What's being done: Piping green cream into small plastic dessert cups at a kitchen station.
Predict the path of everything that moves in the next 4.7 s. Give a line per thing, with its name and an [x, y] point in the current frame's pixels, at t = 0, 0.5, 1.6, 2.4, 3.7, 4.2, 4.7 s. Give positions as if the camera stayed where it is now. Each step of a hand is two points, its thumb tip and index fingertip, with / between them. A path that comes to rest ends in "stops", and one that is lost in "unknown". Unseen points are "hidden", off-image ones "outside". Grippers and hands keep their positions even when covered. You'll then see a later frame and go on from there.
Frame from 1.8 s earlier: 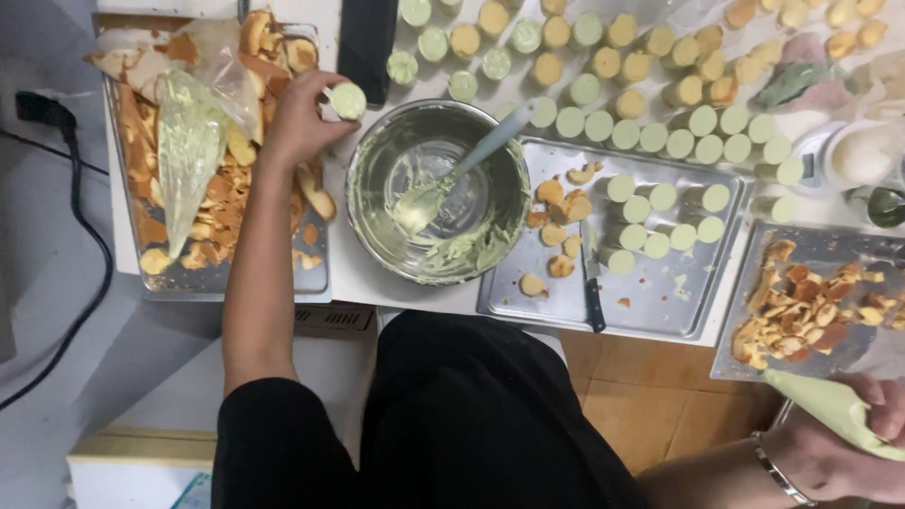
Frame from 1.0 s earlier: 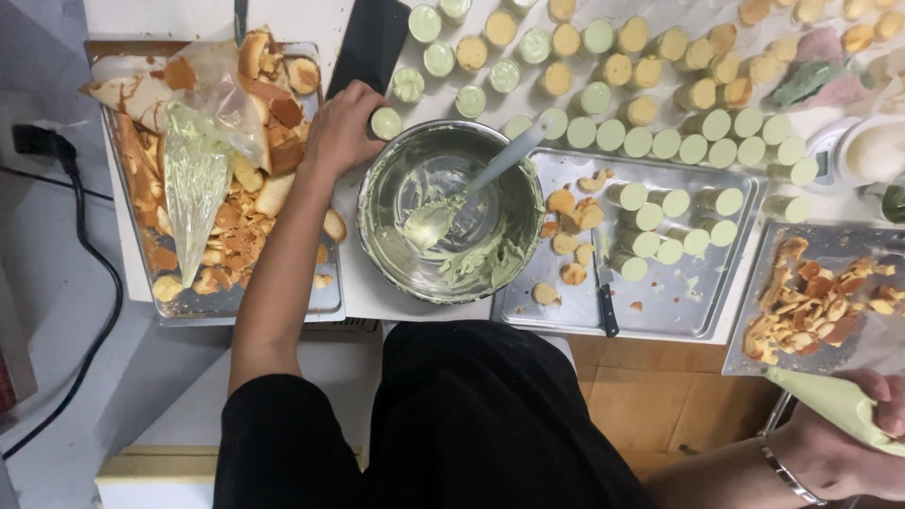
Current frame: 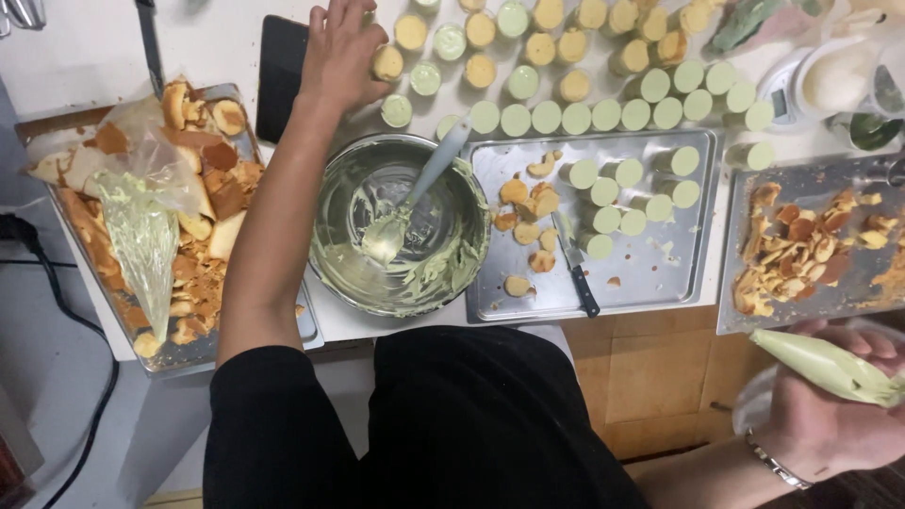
piping bag full of green cream: [831, 368] [831, 390] [892, 399] outside [877, 428] hidden hidden
small plastic dessert cup: hidden hidden [630, 358] [680, 455] [498, 392] [398, 312] [399, 309]
left hand: [386, 85]/[381, 44] [405, 47]/[395, 5] [624, 381]/[635, 320] [668, 474]/[693, 436] [510, 415]/[494, 371] [415, 309]/[384, 309] [412, 306]/[380, 307]
right hand: outside/[881, 388] [900, 394]/[886, 404] outside outside outside unknown

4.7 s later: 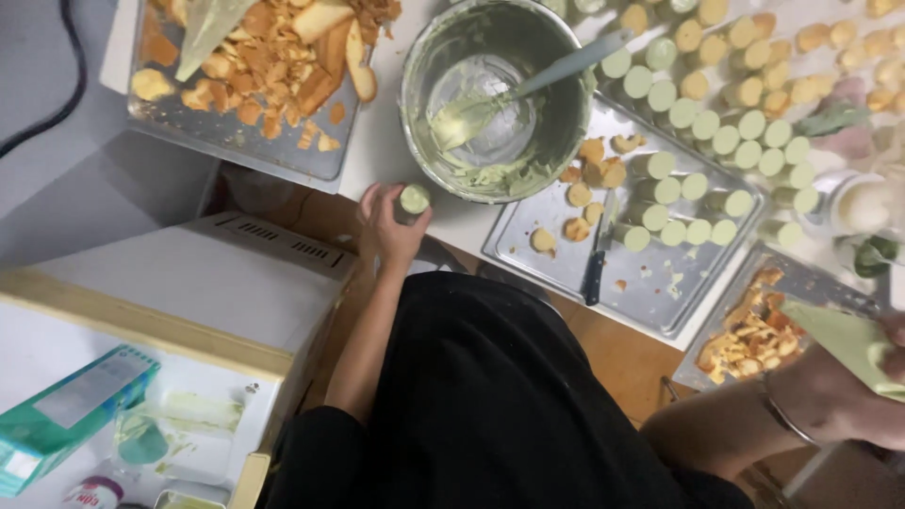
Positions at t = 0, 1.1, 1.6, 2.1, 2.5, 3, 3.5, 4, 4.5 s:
piping bag full of green cream: hidden [851, 353] [852, 349] [850, 341] [850, 343] [849, 333] [847, 331] [846, 328] [837, 329]
left hand: [424, 208]/[400, 187] [431, 198]/[406, 179] [430, 198]/[406, 181] [435, 200]/[411, 171] [432, 194]/[408, 179] [430, 194]/[407, 177] [431, 200]/[406, 173] [434, 192]/[403, 171] [428, 193]/[407, 174]

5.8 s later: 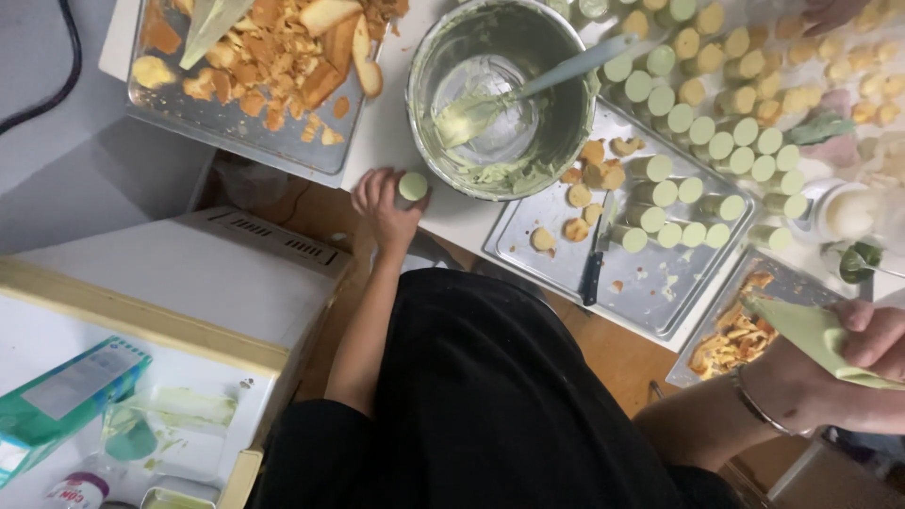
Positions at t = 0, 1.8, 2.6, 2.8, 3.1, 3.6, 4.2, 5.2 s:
piping bag full of green cream: [817, 336] [835, 341] [783, 372] [775, 376] [769, 368] [771, 374] [758, 391] [751, 399]
small plastic dessert cup: [412, 188] [456, 124] outside outside outside outside outside outside
small plastic dessert cup: [735, 44] [735, 44] [735, 44] [735, 44] [735, 44] [735, 44] [735, 44] [789, 110]
left hand: [432, 192]/[404, 174] [442, 147]/[409, 99] outside outside outside outside [683, 58]/[709, 49] unknown
right hand: outside/[883, 377] outside/[890, 372] [891, 425]/[852, 406] [884, 435]/[843, 410] [880, 422]/[840, 401] [841, 413]/[843, 392] [815, 429]/[800, 424] [805, 431]/[787, 432]

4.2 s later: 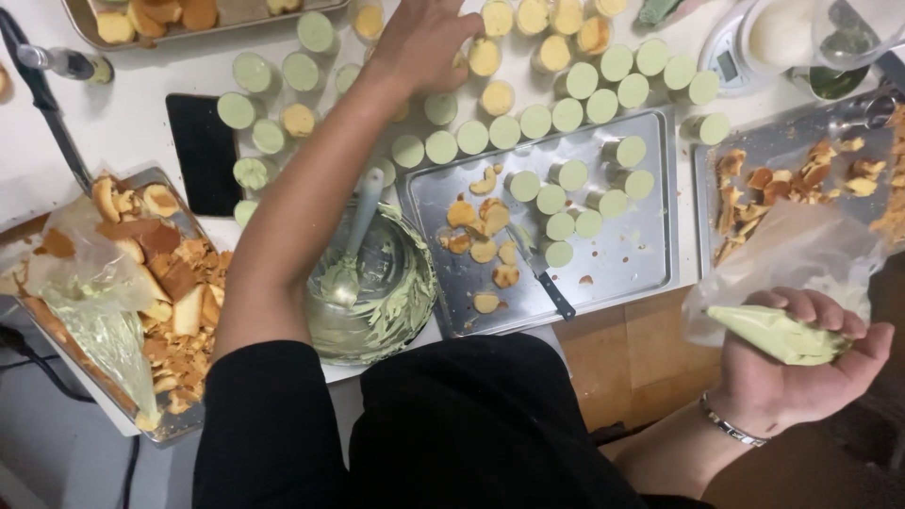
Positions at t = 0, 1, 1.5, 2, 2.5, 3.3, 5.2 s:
piping bag full of green cream: [785, 328] [776, 347] [830, 364] [844, 431] [862, 477] [868, 484] [833, 245]
small plastic dessert cup: [532, 17] [583, 131] [618, 209] [693, 418] [704, 431] [705, 448] [340, 318]
right hand: [876, 338]/[842, 357] [863, 347]/[825, 380] outside outside outside outside outside/[894, 265]

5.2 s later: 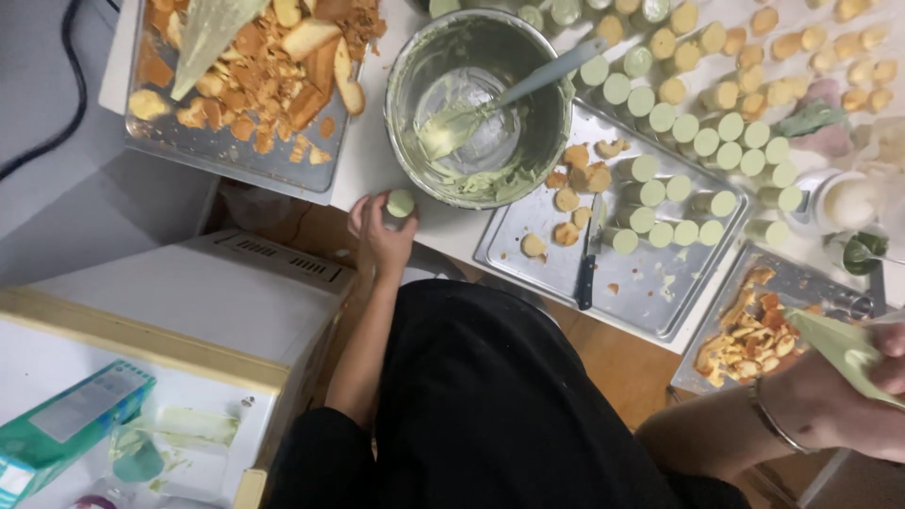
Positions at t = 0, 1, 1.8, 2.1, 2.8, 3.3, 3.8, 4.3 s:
piping bag full of green cream: [848, 353] [845, 354] [830, 376] [835, 414] [838, 486] [832, 476] [828, 464] [857, 451]
small plastic dessert cup: [399, 206] [393, 190] [368, 215] [558, 102] hidden hidden [825, 66] [825, 66]
small plastic dessert cup: hidden hidden hidden hidden [812, 92] [812, 92] [898, 116] outside
left hand: [410, 211]/[387, 193] [412, 199]/[386, 177] [393, 213]/[352, 192] [553, 117]/[558, 42] [701, 84]/[716, 68] [696, 86]/[699, 75] [773, 128]/[814, 82] outside
right hand: outside/[883, 383] outside/[893, 399] outside/[898, 421] outside/[899, 473] outside outside outside/[848, 505] outside

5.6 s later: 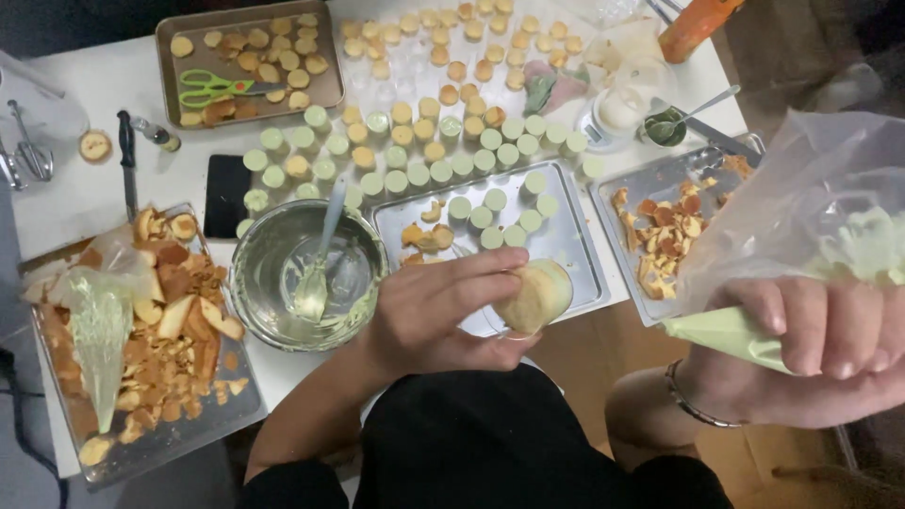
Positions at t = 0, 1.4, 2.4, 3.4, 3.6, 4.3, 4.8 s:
piping bag full of green cream: [785, 304] [724, 295] [708, 284] [658, 282] [655, 285] [620, 254] [611, 247]
small plastic dessert cup: [533, 296] [508, 296] [507, 313] [428, 316] [415, 339] [335, 423] [329, 416]
left hand: [528, 331]/[508, 282] [538, 317]/[508, 276] [534, 334]/[508, 290] [480, 360]/[427, 277] [460, 373]/[415, 292] [365, 415]/[323, 417] [357, 406]/[314, 415]
right hand: outside/[860, 376] [876, 365]/[744, 395] [868, 346]/[725, 370] [782, 331]/[727, 344] [784, 297]/[746, 334] [700, 227]/[675, 247] [696, 211]/[660, 237]

